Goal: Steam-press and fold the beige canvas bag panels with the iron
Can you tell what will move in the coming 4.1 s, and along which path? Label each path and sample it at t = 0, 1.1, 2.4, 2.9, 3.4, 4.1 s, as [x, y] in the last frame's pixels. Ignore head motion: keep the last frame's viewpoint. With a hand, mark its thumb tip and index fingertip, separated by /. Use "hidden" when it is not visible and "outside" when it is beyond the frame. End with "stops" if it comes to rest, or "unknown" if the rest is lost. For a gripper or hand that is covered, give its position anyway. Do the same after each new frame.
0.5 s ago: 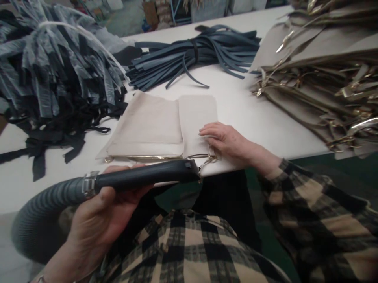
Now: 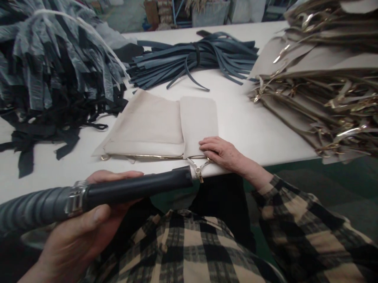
black nozzle with gray ribbed hose: [127, 189] [108, 166] hidden hidden [18, 217] [70, 156]
beige canvas bag with gold clasps: [164, 128] [157, 129] [138, 135] [164, 134] [188, 132] [197, 129]
left hand: [112, 199]/[122, 179] [84, 170]/[97, 161] unknown
right hand: [205, 153]/[199, 152] [194, 144]/[194, 151] [173, 156]/[181, 151] unknown

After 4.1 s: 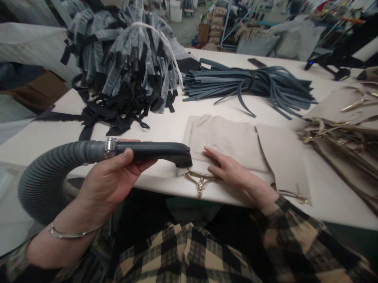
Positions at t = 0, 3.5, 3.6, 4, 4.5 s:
black nozzle with gray ribbed hose: [145, 150] hidden [137, 170] [161, 169] [185, 163]
beige canvas bag with gold clasps: [245, 153] [224, 158] [227, 160] [219, 153] [224, 152]
right hand: [211, 166]/[203, 148] [238, 151]/[236, 156] [237, 152]/[234, 157] [237, 156]/[229, 146] [249, 154]/[237, 141]

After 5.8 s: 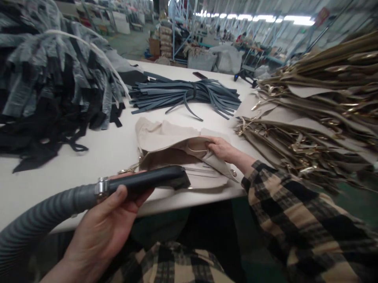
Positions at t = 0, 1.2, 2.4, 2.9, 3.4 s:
black nozzle with gray ribbed hose: [141, 182] [137, 177] [34, 190] [77, 181] [67, 191]
beige canvas bag with gold clasps: [182, 156] [174, 160] [170, 170] [169, 176] [165, 179]
left hand: [126, 181]/[125, 174] [126, 184]/[128, 173] outside/[11, 191] [42, 196]/[61, 179] [26, 209]/[48, 191]
right hand: [209, 147]/[197, 139] [193, 154]/[192, 154] [164, 151]/[163, 154] [162, 154]/[159, 159] [157, 157]/[158, 157]

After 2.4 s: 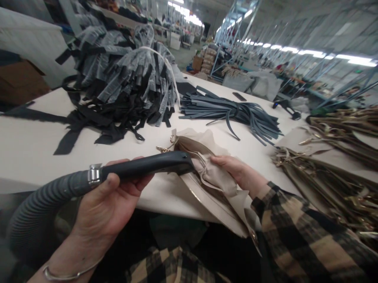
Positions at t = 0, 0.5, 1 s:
black nozzle with gray ribbed hose: [139, 167] [165, 169] [155, 174]
beige canvas bag with gold clasps: [210, 179] [209, 185] [208, 188]
left hand: [119, 171]/[124, 162] [149, 174]/[152, 163] [136, 180]/[141, 169]

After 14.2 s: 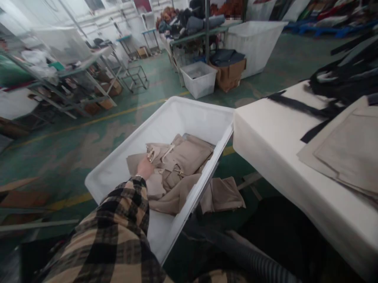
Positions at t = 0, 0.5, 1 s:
bunch of beige canvas bags: [158, 167] [129, 114] hidden
left hand: [155, 161]/[151, 159] [107, 89]/[96, 80] unknown

